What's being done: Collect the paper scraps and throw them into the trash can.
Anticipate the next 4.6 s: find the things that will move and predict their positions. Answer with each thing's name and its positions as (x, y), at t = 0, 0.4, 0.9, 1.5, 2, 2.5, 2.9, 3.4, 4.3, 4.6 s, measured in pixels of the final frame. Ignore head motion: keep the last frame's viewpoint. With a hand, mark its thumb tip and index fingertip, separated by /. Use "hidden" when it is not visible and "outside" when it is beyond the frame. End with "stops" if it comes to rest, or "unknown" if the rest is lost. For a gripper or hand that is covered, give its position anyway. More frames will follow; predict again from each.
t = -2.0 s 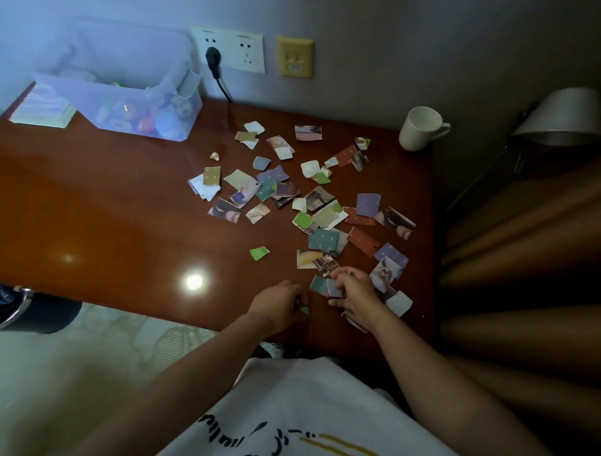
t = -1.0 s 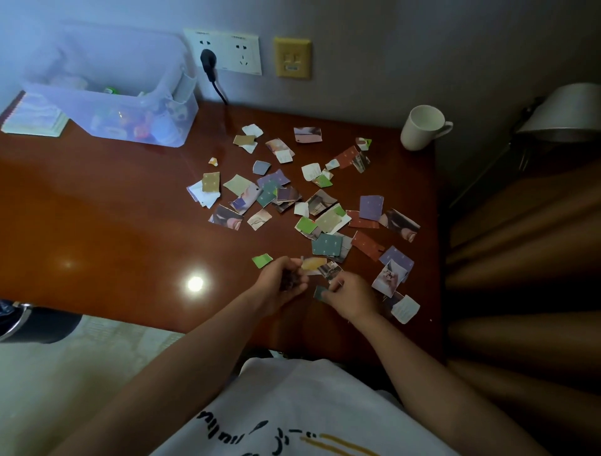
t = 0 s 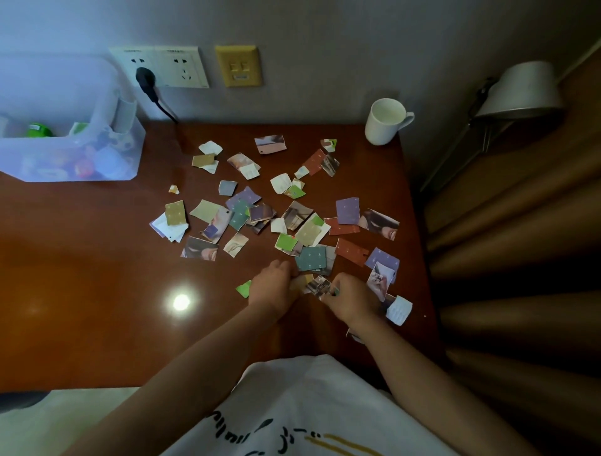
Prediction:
bunch of tan, green and pink paper scraps: (300, 282) (301, 281) (257, 269) (247, 282) (256, 276) (269, 242) (279, 239) (287, 245) (272, 209) (288, 213)
bunch of teal and white paper scraps: (323, 287) (321, 291) (307, 282) (288, 285) (297, 270) (308, 256) (308, 262) (313, 254) (317, 231) (311, 237)
left hand: (304, 284)/(294, 274) (302, 287)/(297, 285) (260, 269)/(270, 272) (247, 285)/(241, 279) (260, 279)/(259, 285) (285, 247)/(287, 244) (291, 241)/(284, 240) (290, 249)/(285, 230) (286, 214)/(284, 209) (296, 219)/(289, 202)
right hand: (321, 293)/(331, 287) (321, 296)/(330, 285) (304, 285)/(297, 278) (282, 290)/(273, 280) (287, 280)/(285, 271) (309, 260)/(313, 241) (308, 269)/(314, 249) (321, 248)/(315, 246) (313, 219)/(320, 213) (306, 239)/(324, 216)

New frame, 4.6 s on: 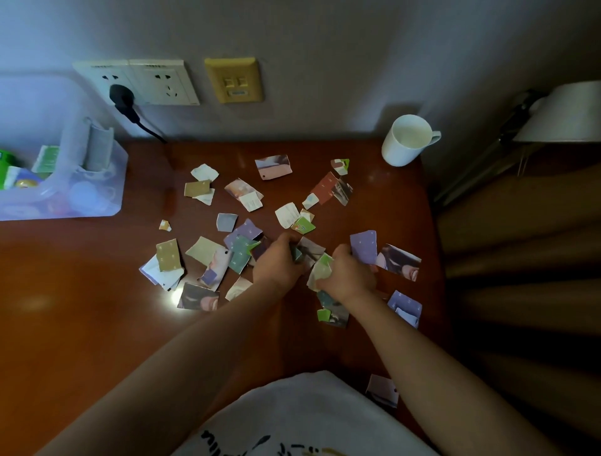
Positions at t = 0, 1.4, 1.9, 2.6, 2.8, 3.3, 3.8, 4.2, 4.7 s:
bunch of tan, green and pink paper scraps: (297, 253) (176, 349) outside outside outside outside outside outside outside
bunch of teal and white paper scraps: (323, 279) (233, 340) outside outside outside outside outside outside outside
left hand: (306, 260)/(298, 238) (183, 358)/(177, 355) outside outside outside outside outside outside outside
right hand: (317, 282)/(337, 254) (219, 333)/(219, 329) outside outside outside outside outside outside outside

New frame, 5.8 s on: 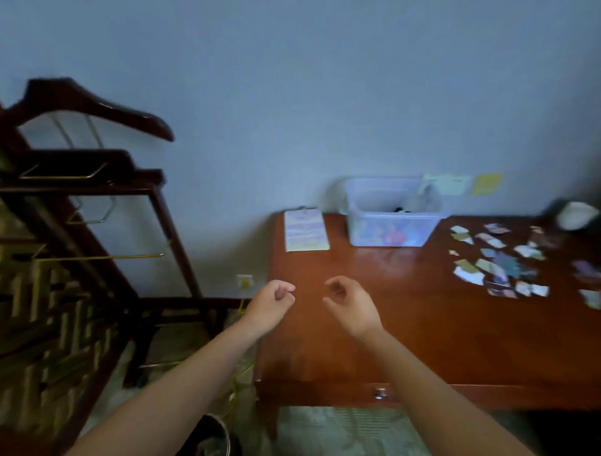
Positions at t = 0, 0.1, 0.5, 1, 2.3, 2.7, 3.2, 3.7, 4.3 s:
left hand: (291, 297)/(295, 291) (329, 289)/(332, 284) (470, 294)/(478, 292) outside outside outside outside outside outside
right hand: (324, 300)/(324, 286) (362, 295)/(362, 281) (511, 304)/(511, 290) outside outside outside outside outside outside

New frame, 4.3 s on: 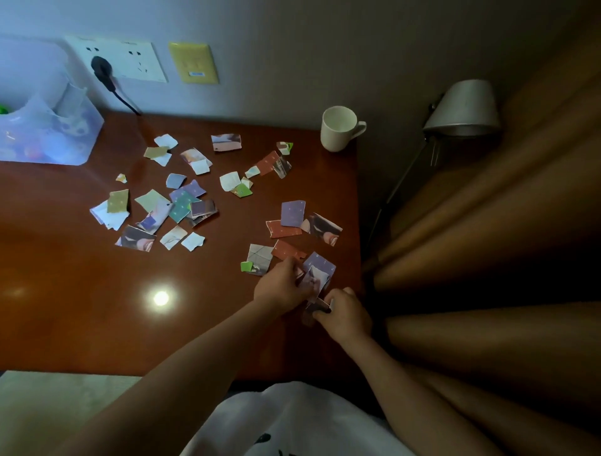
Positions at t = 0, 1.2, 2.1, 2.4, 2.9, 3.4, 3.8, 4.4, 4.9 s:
bunch of pink and multicolored paper scraps: (302, 276) (273, 253) (294, 254) (273, 240) (239, 249) (245, 260) (231, 252) (243, 216) (278, 211)
bunch of white, purple and red paper scraps: (321, 305) (318, 270) (316, 273) (314, 262) (293, 251) (266, 255) (263, 261) (311, 239) (318, 222)
left hand: (317, 280)/(303, 269) (283, 256)/(281, 246) (294, 260)/(291, 240) (279, 248)/(275, 241) (242, 258)/(238, 252) (244, 265)/(238, 253) (240, 256)/(236, 255) (255, 230)/(257, 229) (299, 223)/(277, 215)
right hand: (314, 310)/(324, 306) (315, 266)/(319, 256) (310, 265)/(318, 265) (307, 253)/(305, 250) (276, 258)/(274, 252) (260, 264)/(267, 243) (267, 257)/(264, 248) (302, 228)/(294, 229) (311, 226)/(322, 215)

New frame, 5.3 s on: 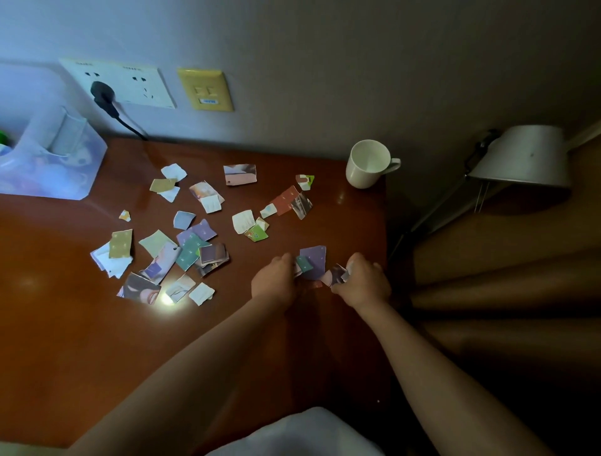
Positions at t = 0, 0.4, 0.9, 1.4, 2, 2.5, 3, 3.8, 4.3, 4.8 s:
bunch of pink and multicolored paper scraps: (303, 265) (295, 270) (292, 279) (257, 278) (193, 282) (196, 281) (201, 282) (160, 352) outside outside
bunch of white, purple and red paper scraps: (338, 275) (336, 285) (321, 277) (312, 275) (270, 285) (231, 263) (230, 266) (211, 296) (80, 343) outside
left hand: (309, 282)/(293, 264) (296, 286)/(289, 271) (293, 289)/(291, 282) (265, 288)/(270, 284) (203, 291)/(206, 294) (208, 295)/(179, 275) (208, 293)/(192, 290) (159, 350)/(170, 359) outside outside
right hand: (331, 280)/(349, 265) (329, 281)/(330, 282) (302, 264)/(308, 270) (306, 274)/(298, 264) (230, 283)/(237, 274) (214, 279)/(209, 247) (220, 273)/(213, 254) (199, 325)/(197, 315) (38, 400)/(38, 385) outside

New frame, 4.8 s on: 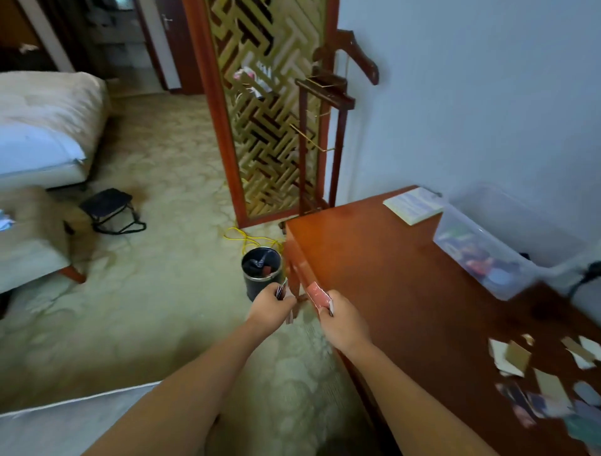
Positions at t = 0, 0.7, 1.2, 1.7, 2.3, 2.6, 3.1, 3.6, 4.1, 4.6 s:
bunch of pink and multicolored paper scraps: (284, 294) (243, 226) (260, 209) (269, 224) (261, 271) (266, 277) (269, 280) (269, 280) (269, 280) hidden
bunch of white, purple and red paper scraps: (320, 297) (270, 225) (283, 212) (280, 236) (266, 280) (270, 287) (270, 286) (270, 286) (270, 286) hidden
left hand: (293, 297)/(285, 302) (246, 207)/(241, 206) (260, 182)/(255, 179) (266, 195)/(268, 194) (265, 248)/(267, 250) (262, 257)/(264, 257) (261, 254)/(268, 254) (258, 226)/(265, 230) (254, 192)/(262, 195) (274, 168)/(284, 170)
right hand: (322, 305)/(322, 304) (266, 208)/(267, 211) (274, 187)/(273, 188) (271, 201)/(273, 204) (267, 254)/(264, 258) (266, 257)/(266, 264) (263, 258)/(267, 263) (260, 235)/(263, 237) (254, 196)/(261, 200) (266, 177)/(275, 178)

